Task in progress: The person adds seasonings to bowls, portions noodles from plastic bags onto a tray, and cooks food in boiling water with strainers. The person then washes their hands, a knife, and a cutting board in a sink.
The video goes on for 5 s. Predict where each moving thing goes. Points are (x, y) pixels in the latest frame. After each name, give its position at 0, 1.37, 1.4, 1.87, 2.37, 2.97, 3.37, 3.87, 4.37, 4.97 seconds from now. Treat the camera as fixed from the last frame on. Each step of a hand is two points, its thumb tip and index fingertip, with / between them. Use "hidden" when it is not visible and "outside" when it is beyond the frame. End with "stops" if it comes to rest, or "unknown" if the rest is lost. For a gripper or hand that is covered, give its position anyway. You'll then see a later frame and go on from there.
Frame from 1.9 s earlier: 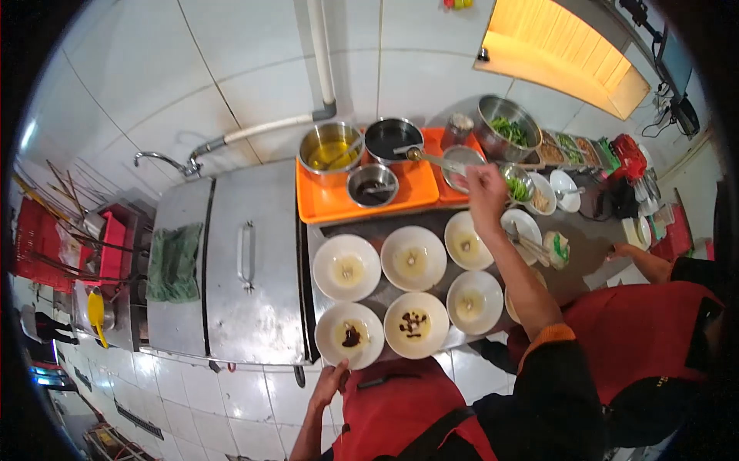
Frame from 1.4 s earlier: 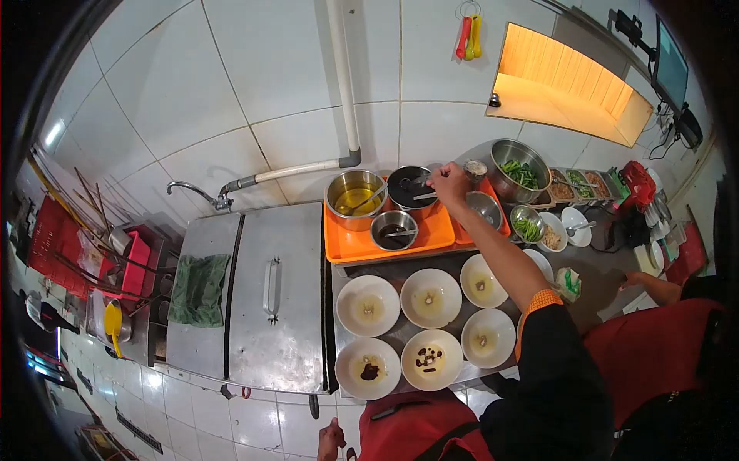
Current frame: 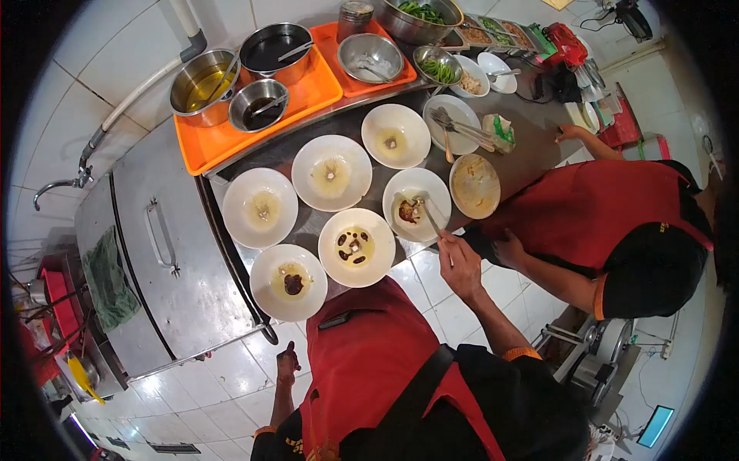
long metal measuring spoon: (430, 216) (299, 45) (299, 45) hidden hidden (287, 45) (276, 191) (273, 161) (296, 45) (335, 108)
left hand: (290, 342)/(291, 359) (297, 326)/(302, 326) (297, 326)/(302, 326) unknown
right hand: (443, 243)/(445, 240) (313, 30)/(317, 32) (313, 30)/(317, 32) unknown

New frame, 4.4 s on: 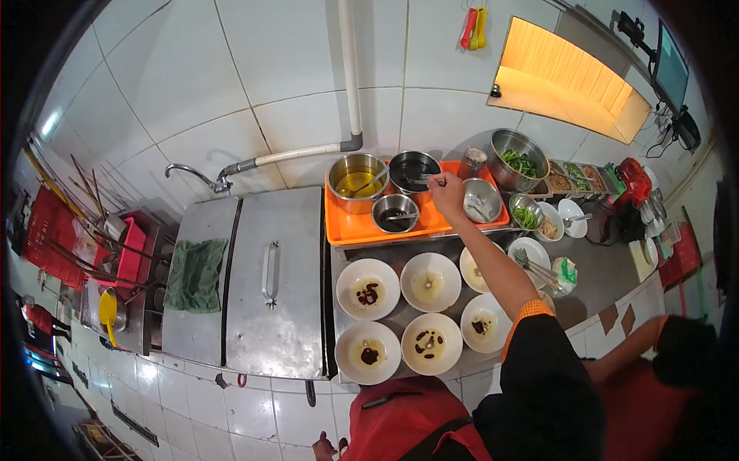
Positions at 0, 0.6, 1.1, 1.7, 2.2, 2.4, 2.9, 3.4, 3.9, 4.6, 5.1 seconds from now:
long metal measuring spoon: (432, 176) (451, 235) (446, 286) (441, 223) (434, 177) (453, 181) (499, 276) (483, 214) (425, 182) stops
left hand: (323, 430)/(328, 441) (322, 418)/(328, 427) (319, 417)/(321, 420) (212, 391)/(231, 346) (232, 377)/(251, 337) (244, 370)/(263, 332) (256, 355)/(277, 325) (243, 378)/(256, 352) (278, 380)/(284, 367) (303, 349)/(309, 340) (301, 350)/(307, 343)
right hand: (432, 179)/(433, 180) (476, 239)/(473, 240) (462, 296)/(460, 294) (428, 175)/(430, 171) (448, 177)/(448, 178) (478, 192)/(479, 194) (513, 283)/(512, 282) (502, 225)/(501, 224) (438, 180)/(437, 181) (483, 296)/(482, 290) (496, 237)/(498, 241)

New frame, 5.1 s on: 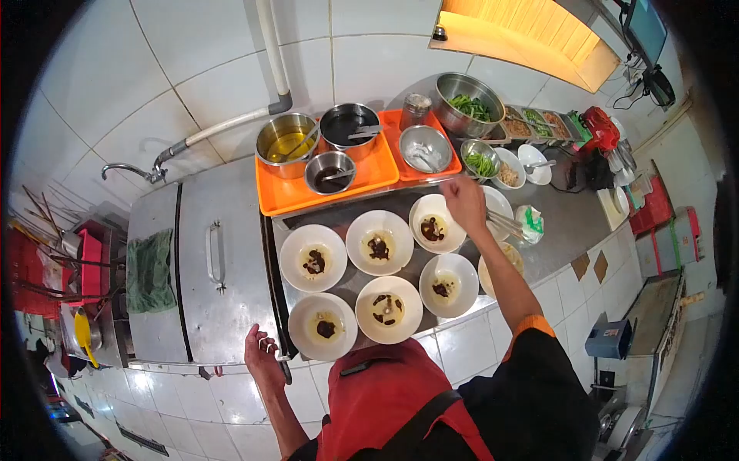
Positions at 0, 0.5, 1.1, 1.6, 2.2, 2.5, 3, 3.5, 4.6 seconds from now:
small metal seasoning spoon: (425, 158) (425, 158) (431, 157) (424, 159) (429, 150) (363, 187) hidden hidden hidden
left hand: (250, 336)/(257, 326) (245, 358)/(249, 348) (247, 358)/(249, 347) (246, 358)/(250, 347) (246, 357)/(248, 346) (239, 363)/(244, 351) (213, 420)/(216, 409) outside outside/(175, 459)
right hand: (446, 188)/(449, 192) (444, 154)/(444, 154) (446, 160)/(447, 157) (430, 161)/(434, 160) (437, 150)/(430, 150) (379, 186)/(376, 189) (432, 159)/(434, 157) (167, 300)/(168, 292) (141, 266)/(144, 264)

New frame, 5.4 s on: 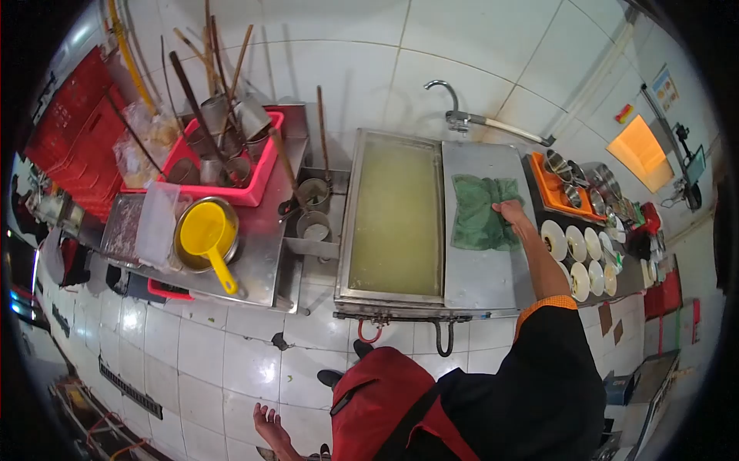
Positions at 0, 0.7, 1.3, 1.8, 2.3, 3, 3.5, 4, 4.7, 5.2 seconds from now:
noodle strainer with dark wooden handle: (237, 171) (237, 171) (237, 171) (237, 171) (237, 171) (237, 171) (198, 155) (343, 237) (369, 270) hidden
left hand: (256, 411)/(258, 403) (272, 407)/(273, 401) (272, 404)/(274, 397) (274, 403)/(276, 397) (273, 412)/(276, 405) (226, 454)/(229, 450) (204, 433)/(207, 427) (195, 387)/(202, 383) (184, 374)/(190, 371) (117, 275)/(123, 275)
right hand: (494, 203)/(497, 213) (505, 206)/(512, 208) (502, 200)/(505, 203) (508, 211)/(512, 208) (491, 175)/(496, 170) (202, 130)/(208, 114) (153, 95)/(163, 90) (310, 135)/(328, 140) (368, 247)/(381, 249) (178, 292)/(189, 286)

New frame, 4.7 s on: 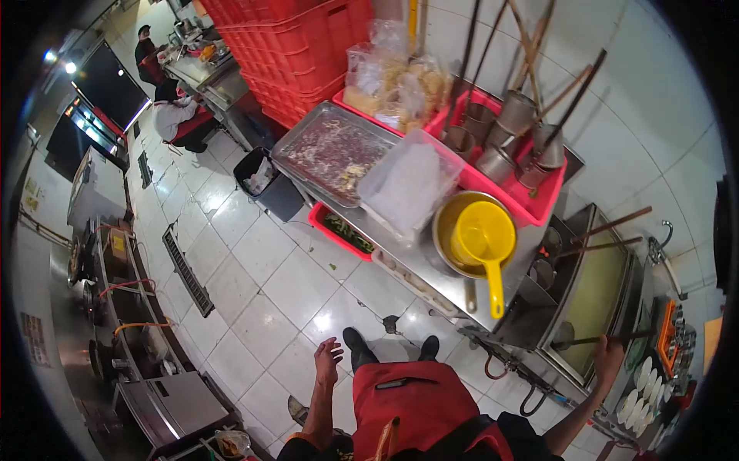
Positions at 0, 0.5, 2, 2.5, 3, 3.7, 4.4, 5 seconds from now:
rectangular metal tray: (333, 153) (333, 153) (304, 113) (302, 110) (318, 135) (312, 150) stops
plastic bag of yellow noodles: (364, 83) (364, 83) (364, 83) (364, 83) (364, 83) (363, 88) (317, 106) (304, 120)
left hand: (330, 341)/(335, 338) (300, 194)/(307, 198) (273, 138)/(283, 143) (273, 134)/(280, 143) (294, 168)/(300, 171) (273, 149)/(273, 156) (312, 109)/(326, 112) (298, 103)/(309, 112)
right hand: (604, 336)/(605, 339) (492, 314)/(498, 309) (359, 105)/(364, 95) (368, 104)/(372, 94) (370, 111)/(373, 100) (363, 88)/(365, 86) (322, 72)/(322, 77) (322, 112)/(323, 103)

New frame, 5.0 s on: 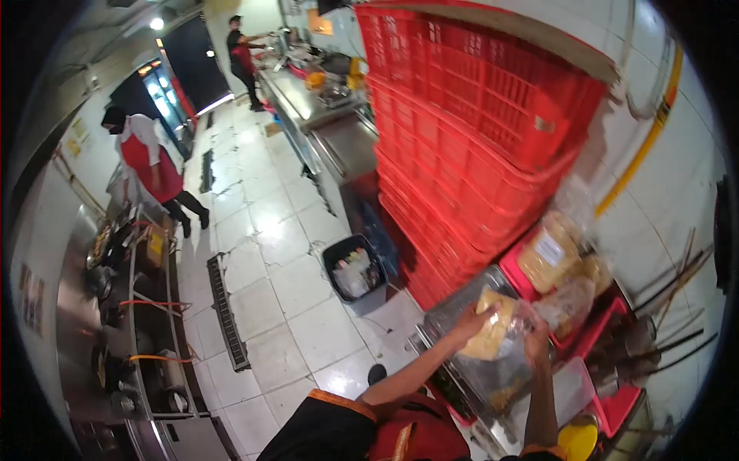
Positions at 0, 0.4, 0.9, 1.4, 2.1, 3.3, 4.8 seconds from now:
plastic bag of yellow noodles: (494, 326) (473, 320) (460, 322) (457, 326) (452, 322) (444, 329) (484, 320)
left hand: (498, 304)/(497, 309) (490, 299)/(483, 298) (484, 296)/(478, 288) (477, 298)/(478, 298) (476, 298)/(473, 290) (465, 293)/(475, 303) (461, 297)/(474, 304)
right hand: (515, 322)/(517, 307) (507, 312)/(503, 301) (493, 320)/(492, 307) (496, 318)/(492, 312) (488, 319)/(487, 308) (475, 324)/(471, 310) (491, 326)/(503, 310)

